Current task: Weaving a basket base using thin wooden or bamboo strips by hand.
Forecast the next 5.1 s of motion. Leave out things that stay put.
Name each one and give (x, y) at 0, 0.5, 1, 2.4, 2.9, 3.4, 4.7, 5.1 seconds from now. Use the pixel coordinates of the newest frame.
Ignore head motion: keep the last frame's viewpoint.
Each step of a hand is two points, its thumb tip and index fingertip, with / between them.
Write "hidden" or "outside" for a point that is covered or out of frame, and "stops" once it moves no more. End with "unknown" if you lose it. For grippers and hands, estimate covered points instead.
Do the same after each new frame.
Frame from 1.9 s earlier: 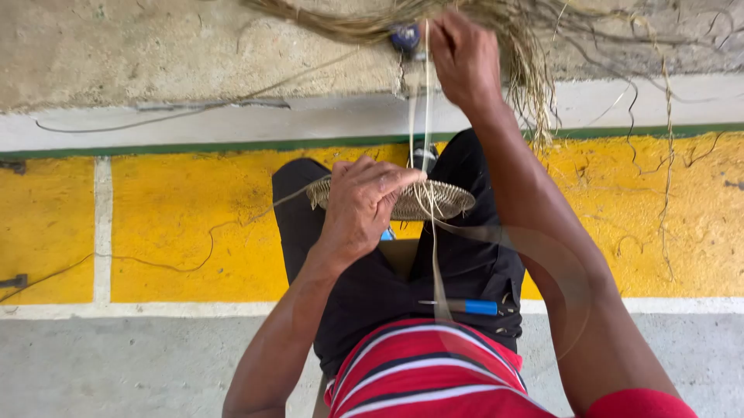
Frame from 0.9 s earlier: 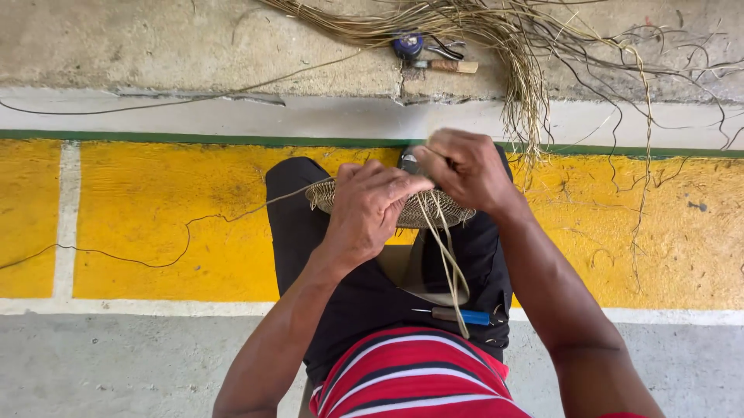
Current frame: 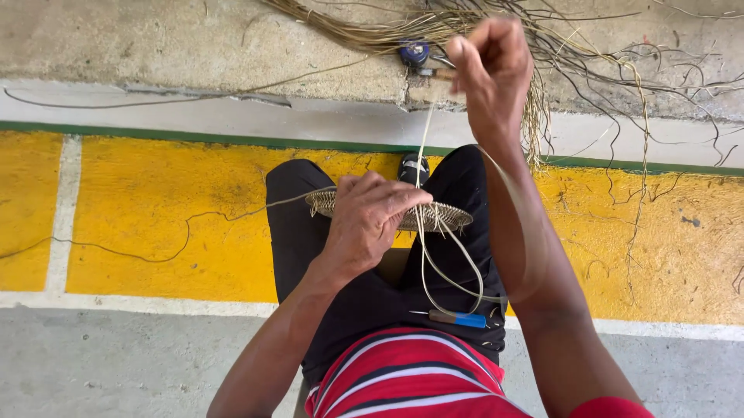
round woven basket base: (389, 210) (394, 211) (390, 213) (406, 214) (412, 212) (419, 215) (394, 231) (390, 229)
thin pale weaving strip: (424, 134) (451, 312) (424, 116) (421, 145) (407, 136) (411, 119) (408, 173) (411, 164)
long dark wavy strand: (187, 226) (202, 229) (200, 240) (227, 237) (250, 241) (257, 233) (214, 258) (211, 241)
left hand: (408, 212)/(428, 197) (413, 208)/(427, 195) (408, 200)/(426, 191) (420, 198)/(436, 191) (420, 199)/(435, 186) (420, 200)/(433, 185) (398, 263)/(384, 254) (411, 261)/(389, 249)
right hand: (460, 36)/(466, 45) (418, 177)/(419, 181) (430, 159)/(415, 158) (425, 168)/(420, 177) (416, 70)/(427, 91) (413, 73)/(426, 99) (433, 251)/(443, 239) (431, 255)/(431, 244)

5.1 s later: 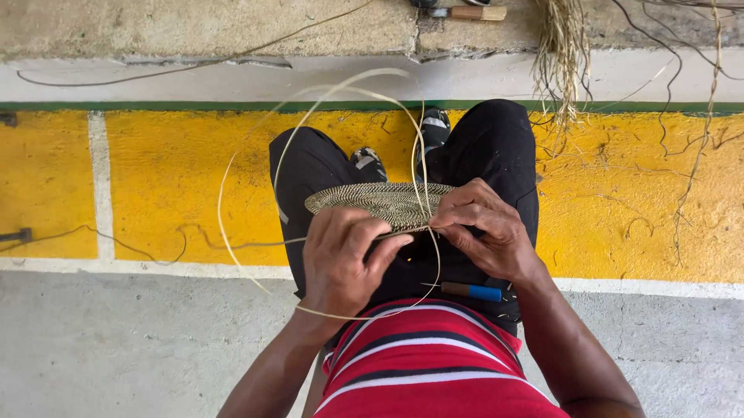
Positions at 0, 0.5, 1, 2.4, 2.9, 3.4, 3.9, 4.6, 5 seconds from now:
round woven basket base: (388, 206) (391, 204) (391, 201) (381, 184) (388, 182) (388, 180) (381, 182) (382, 181) (386, 188)
thin pale weaving strip: (413, 128) (400, 128) (407, 109) (383, 98) (427, 106) (578, 290) (419, 72) (469, 232) (487, 295)
long dark wavy strand: (186, 230) (191, 297) (181, 284) (171, 253) (182, 246) (173, 247) (173, 250) (177, 250) (182, 250)
left hand: (411, 242)/(385, 231) (415, 243)/(396, 244) (403, 206)/(401, 188) (420, 159)/(420, 145) (417, 166)/(434, 152) (421, 168)/(440, 147) (413, 159)/(430, 130) (410, 148)/(409, 137) (418, 158)/(422, 147)
right hand: (437, 232)/(436, 221) (431, 234)/(429, 226) (430, 207)/(439, 188) (447, 156)/(450, 149) (424, 104)/(434, 113) outside (437, 167)/(440, 154) (429, 159)/(434, 154) (490, 141)/(483, 125)

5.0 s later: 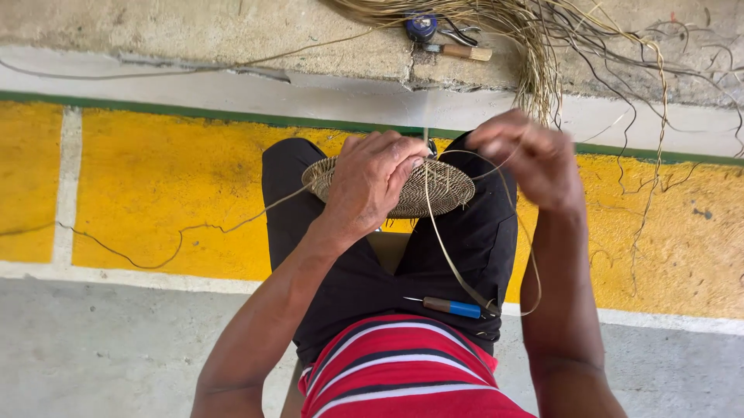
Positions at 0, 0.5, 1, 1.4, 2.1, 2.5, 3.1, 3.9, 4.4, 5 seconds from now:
thin pale weaving strip: (477, 296) (483, 263) (477, 245) (459, 269) (460, 78) (458, 252) (462, 276) (497, 268) (424, 265) (414, 93)
long dark wavy strand: (181, 233) (202, 222) (200, 223) (203, 221) (196, 217) (190, 222) (201, 230) (196, 223) (174, 228) (171, 228)
left hand: (419, 162)/(425, 152) (415, 180)/(405, 163) (421, 172)/(424, 163) (417, 176)/(431, 162) (413, 178)/(432, 166) (417, 175)/(436, 162) (412, 171)/(430, 159) (417, 165)/(422, 155) (409, 169)/(425, 155) (409, 170)/(431, 148)
right hand: (481, 154)/(475, 140) (415, 168)/(409, 166) (443, 139)/(438, 142) (437, 158)/(441, 162) (456, 58)/(457, 73) (433, 136)/(437, 156) (426, 147)/(422, 156) (469, 30)/(444, 47) (424, 118)/(415, 127) (441, 57)/(446, 48)

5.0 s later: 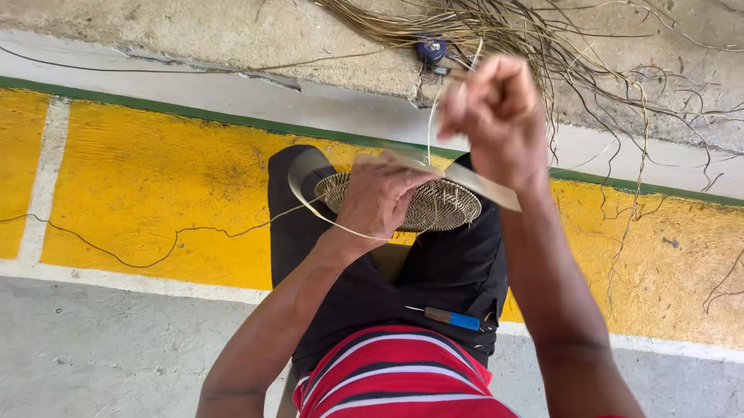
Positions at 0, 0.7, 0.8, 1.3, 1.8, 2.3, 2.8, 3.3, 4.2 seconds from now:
round woven basket base: (398, 202) (397, 204) (397, 205) (400, 204) (405, 201) (404, 202) (407, 209) (415, 202) (406, 205)
thin pale weaving strip: (432, 122) (504, 271) (486, 264) (492, 167) (435, 239) (436, 135) (468, 267) (425, 157) (465, 282)
long dark wavy strand: (178, 233) (183, 237) (184, 238) (199, 237) (218, 223) (210, 218) (214, 218) (239, 220) (211, 221)
left hand: (416, 192)/(439, 173) (414, 185)/(426, 157) (415, 184)/(425, 162) (423, 185)/(427, 174) (420, 196)/(436, 177) (419, 201)/(436, 185) (423, 204)/(441, 188) stops
right hand: (460, 92)/(466, 85) (443, 187)/(448, 180) (434, 191)/(440, 184) (481, 156)/(471, 148) (448, 194)/(443, 181) (446, 83)/(447, 98) (445, 172)/(434, 176) (442, 95)/(438, 131) (436, 162)/(437, 176)

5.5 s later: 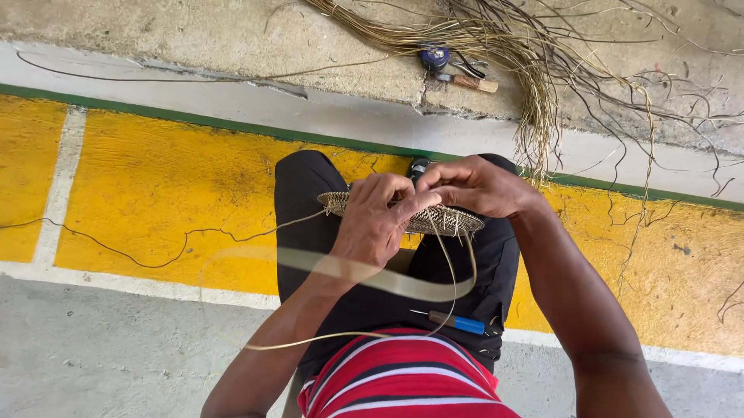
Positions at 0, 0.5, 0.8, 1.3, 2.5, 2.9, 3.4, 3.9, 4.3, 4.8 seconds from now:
round woven basket base: (401, 214) (400, 212) (400, 211) (398, 206) (396, 212) (395, 211) (399, 214) (400, 217) (394, 218) (392, 233)
thin pale weaving strip: (451, 284) (443, 287) (446, 286) (427, 241) (455, 302) (433, 308) (469, 173) (435, 244) (449, 277) (444, 312)
long dark wavy strand: (187, 235) (182, 234) (179, 239) (175, 238) (173, 245) (180, 249) (184, 247) (184, 238) (194, 245) (205, 229)
left hand: (409, 215)/(439, 195) (408, 213)/(434, 191) (413, 212)/(434, 189) (420, 203)/(437, 181) (414, 190)/(424, 167) (414, 188)/(422, 166) (417, 200)/(415, 189) (421, 216)/(416, 208) (419, 215)/(416, 201) (389, 258)/(391, 246)
right hand: (433, 199)/(418, 193) (437, 169)/(419, 170) (425, 172)/(421, 176) outside (432, 199)/(437, 191) (425, 195)/(429, 189) (457, 173)/(453, 163) (429, 194)/(430, 188) (447, 218)/(445, 202) (439, 264)/(437, 251)

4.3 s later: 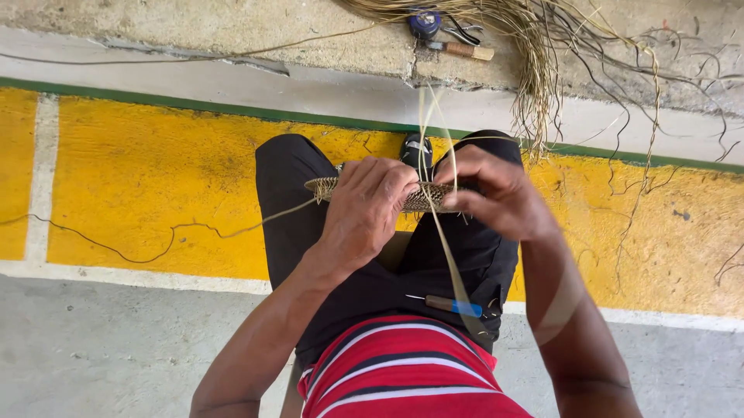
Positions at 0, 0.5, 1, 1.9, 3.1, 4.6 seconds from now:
round woven basket base: (389, 195) (387, 211) (390, 209) (385, 214) (390, 197) (396, 196)
thin pale weaving strip: (448, 255) (442, 292) (441, 290) (412, 294) (454, 264) (434, 288)
long dark wavy strand: (173, 229) (183, 212) (151, 239) (113, 198) (140, 190) (151, 206)
left hand: (415, 191)/(412, 176) (384, 237)/(386, 225) (390, 234)/(364, 229) (390, 231)/(380, 216) (414, 200)/(416, 184) (402, 201)/(435, 187)
right hand: (446, 193)/(443, 176) (437, 242)/(434, 228) (433, 240)/(434, 225) (429, 245)/(416, 233) (430, 163)/(431, 151) (424, 163)/(422, 161)

